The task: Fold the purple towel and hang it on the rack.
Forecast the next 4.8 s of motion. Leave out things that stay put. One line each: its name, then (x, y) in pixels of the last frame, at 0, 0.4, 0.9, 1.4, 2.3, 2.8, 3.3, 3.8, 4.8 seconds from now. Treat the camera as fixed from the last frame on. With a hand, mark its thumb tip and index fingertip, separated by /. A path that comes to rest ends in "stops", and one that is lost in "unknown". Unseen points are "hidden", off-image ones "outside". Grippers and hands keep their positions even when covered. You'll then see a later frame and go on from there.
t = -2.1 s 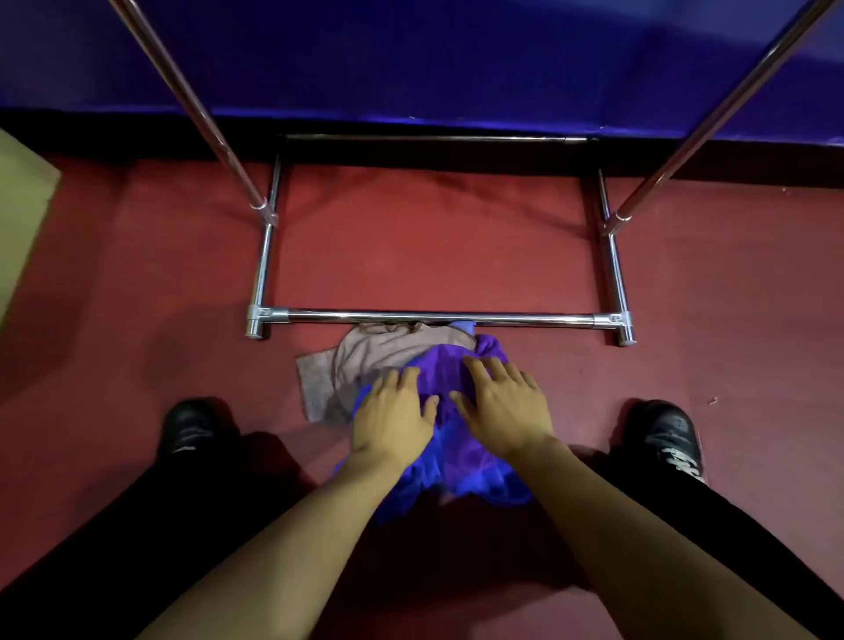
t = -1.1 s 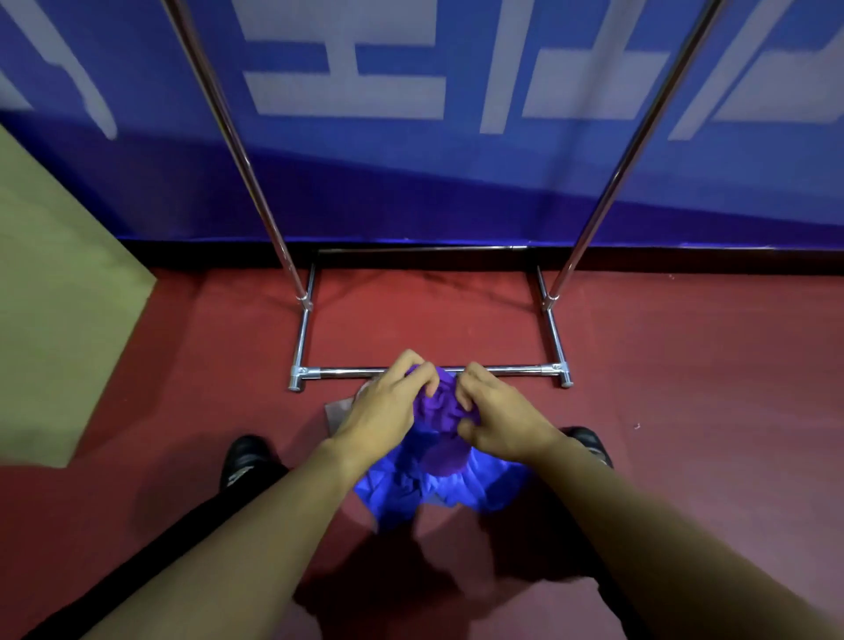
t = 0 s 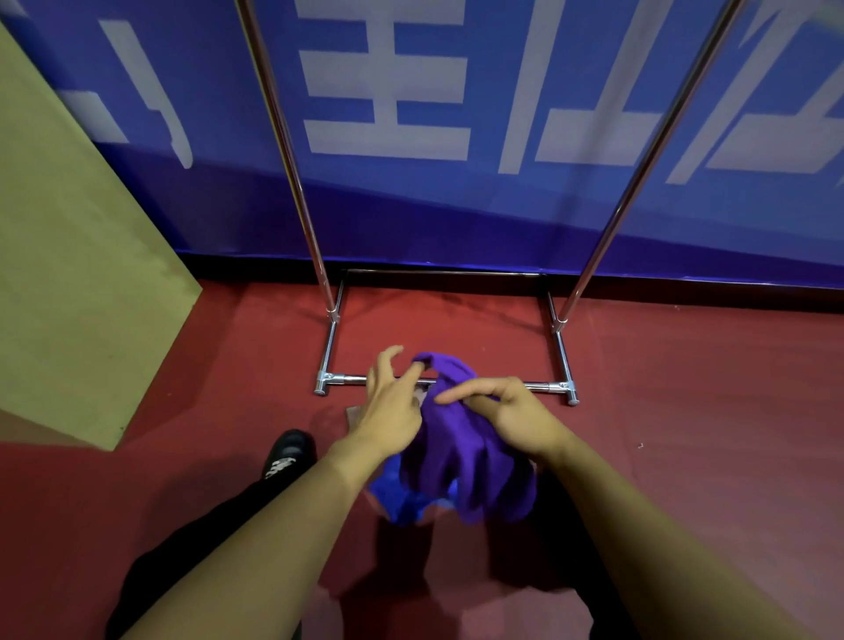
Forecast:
purple towel: (462, 442) (444, 417) (452, 383) (450, 398) (450, 419) (458, 381) (451, 401) (452, 394) (454, 376)
left hand: (412, 398)/(425, 369) (427, 380)/(442, 426) (398, 366)/(418, 370) (389, 362)/(378, 330) (370, 427)/(387, 429) (360, 374)/(383, 363) (358, 372)/(352, 350) (344, 380)/(353, 354) (333, 361)/(355, 355)
right hand: (467, 402)/(438, 401) (460, 388)/(458, 320) (494, 369)/(483, 349) (514, 388)/(510, 365) (538, 363)/(543, 332) (535, 374)/(537, 341) (545, 383)/(546, 362) (556, 382)/(557, 354) (572, 361)/(560, 363)

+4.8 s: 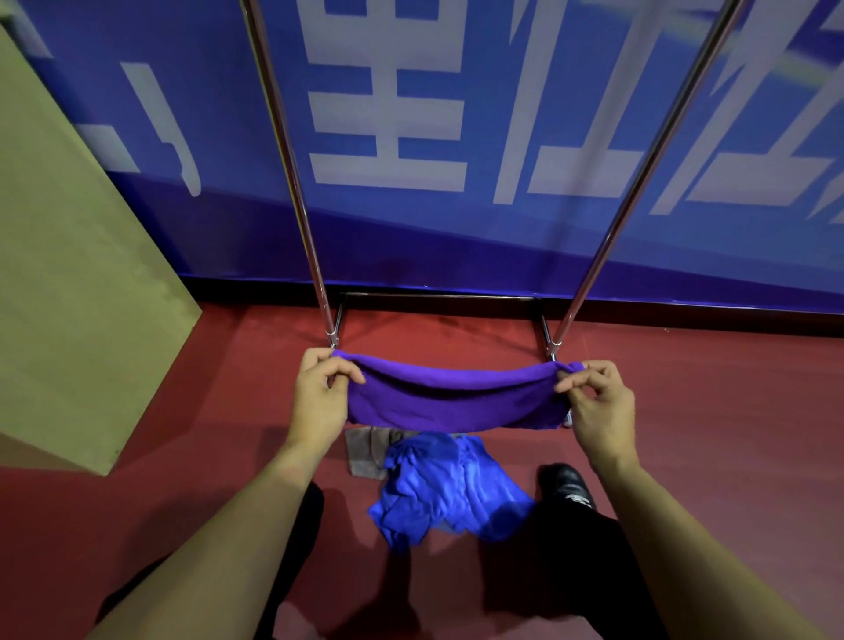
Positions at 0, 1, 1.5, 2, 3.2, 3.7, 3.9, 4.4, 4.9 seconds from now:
purple towel: (455, 397) (453, 411) (453, 427) (445, 410) (456, 383) (454, 376) (453, 385) (457, 387) (456, 411)
left hand: (337, 383)/(360, 377) (344, 412)/(335, 387) (352, 392)/(338, 392) (325, 393)/(334, 393) (344, 368)/(346, 356) (332, 360)/(335, 343) (324, 366)/(335, 347) (353, 378)/(346, 343) (366, 376)/(379, 365)
right hand: (568, 383)/(556, 384) (551, 397)/(565, 385) (552, 385)/(564, 398) (558, 383)/(548, 379) (558, 378)/(567, 356) (580, 368)/(582, 354) (578, 372)/(580, 356) (559, 382)/(572, 351) (555, 411)/(545, 398)

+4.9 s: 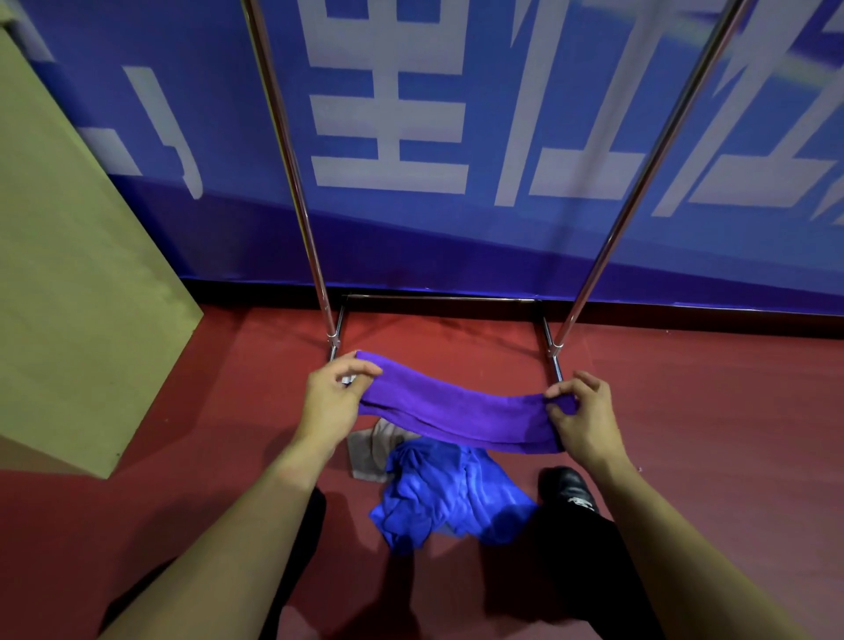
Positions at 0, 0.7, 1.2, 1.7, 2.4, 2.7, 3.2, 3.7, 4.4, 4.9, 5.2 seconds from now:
purple towel: (458, 414) (447, 433) (424, 459) (449, 420) (445, 388) (444, 420) (419, 297) (369, 37) outside outside outside
left hand: (367, 379)/(380, 368) (434, 413)/(451, 389) (431, 428)/(449, 399) (450, 417)/(431, 382) (425, 414)/(420, 403) (425, 390)/(411, 403) (407, 320)/(416, 291) outside outside outside outside
right hand: (558, 414)/(547, 401) (500, 461)/(492, 454) (446, 469)/(440, 428) (472, 407)/(463, 378) (467, 401)/(469, 386) (464, 400)/(467, 399) (413, 311)/(406, 295) outside outside outside outside

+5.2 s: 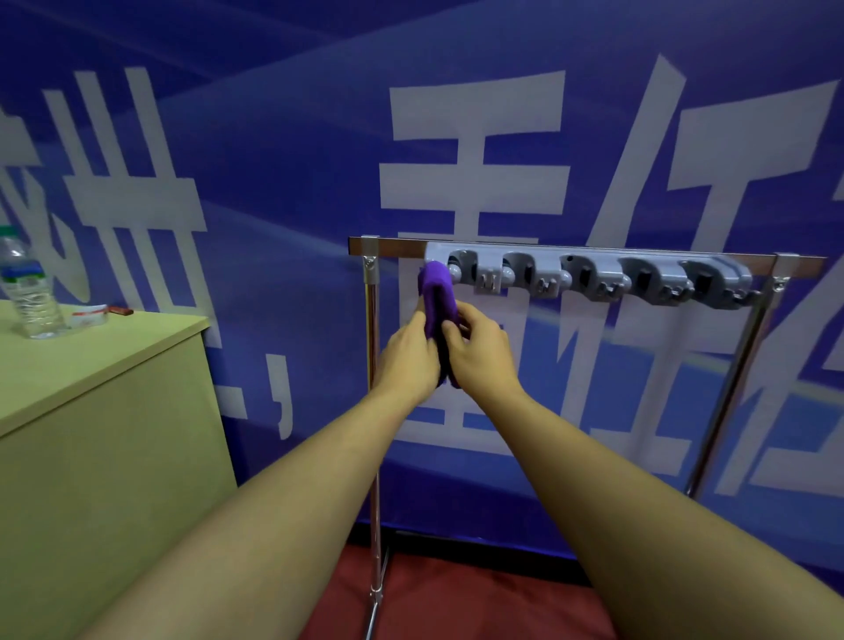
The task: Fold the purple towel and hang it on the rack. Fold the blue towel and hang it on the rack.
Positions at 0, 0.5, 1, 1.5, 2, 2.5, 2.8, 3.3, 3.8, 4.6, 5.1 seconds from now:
purple towel: (438, 301) (418, 309) stops
left hand: (430, 335)/(438, 303) (449, 498)/(440, 458) outside outside outside outside outside outside outside outside outside
right hand: (451, 320)/(446, 300) (502, 476)/(500, 448) outside outside outside outside outside outside outside outside outside

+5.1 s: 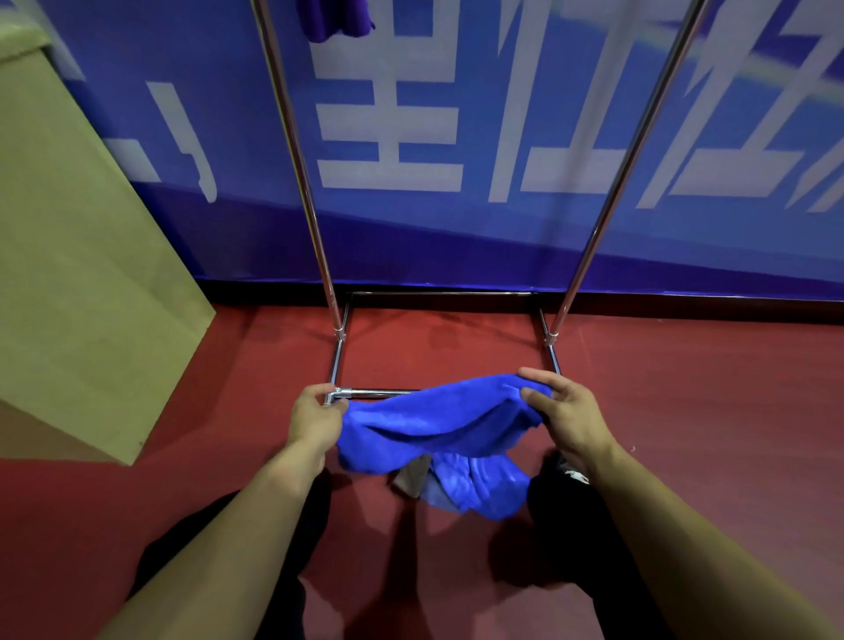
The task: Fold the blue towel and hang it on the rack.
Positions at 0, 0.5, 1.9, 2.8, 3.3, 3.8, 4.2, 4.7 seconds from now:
blue towel: (442, 420) (448, 403) (448, 392) (450, 405) (451, 398) (449, 407) (441, 399) (445, 405)
left hand: (344, 402)/(336, 389) (354, 382)/(357, 369) (365, 393)/(365, 346) (365, 400)/(370, 373) (333, 407)/(372, 404) (332, 411)/(370, 397) (373, 398)/(379, 386) (370, 391)/(346, 356)
right hand: (518, 394)/(517, 374) (542, 374)/(542, 365) (534, 392)/(528, 355) (547, 388)/(535, 385) (562, 396)/(530, 395) (561, 402)/(528, 398) (518, 396)/(520, 390) (524, 399)/(534, 378)

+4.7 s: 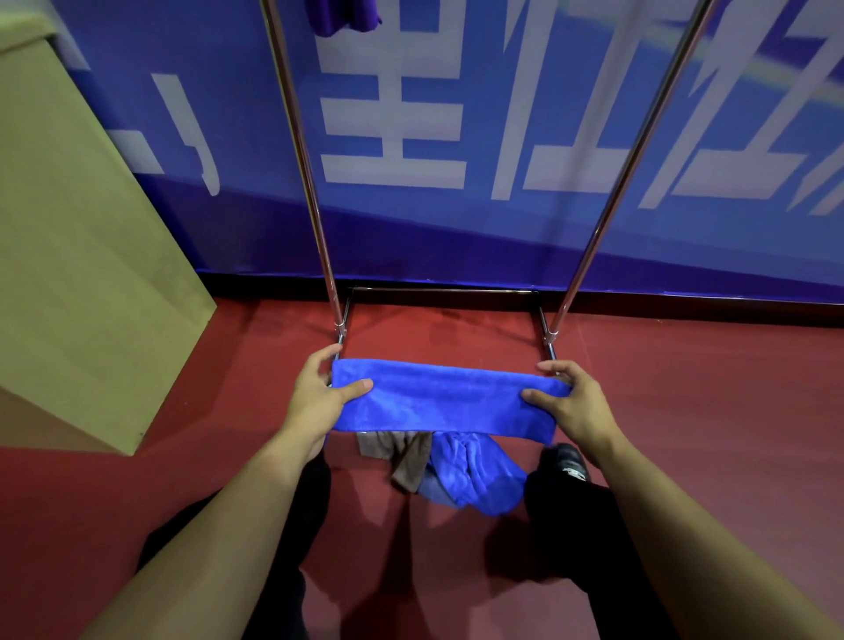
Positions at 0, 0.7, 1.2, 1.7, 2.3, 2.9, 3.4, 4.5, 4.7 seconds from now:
blue towel: (446, 400) (452, 413) (439, 401) (445, 413) (438, 333) (468, 134) outside outside outside
left hand: (372, 385)/(348, 349) (422, 402)/(429, 400) (416, 387)/(434, 399) (450, 428)/(448, 377) (437, 346)/(430, 318) (465, 169)/(468, 103) outside outside outside
right hand: (524, 395)/(534, 374) (484, 393)/(472, 402) (463, 395)/(439, 396) (452, 400)/(435, 396) (449, 347)/(441, 327) (471, 132)/(475, 102) outside outside outside

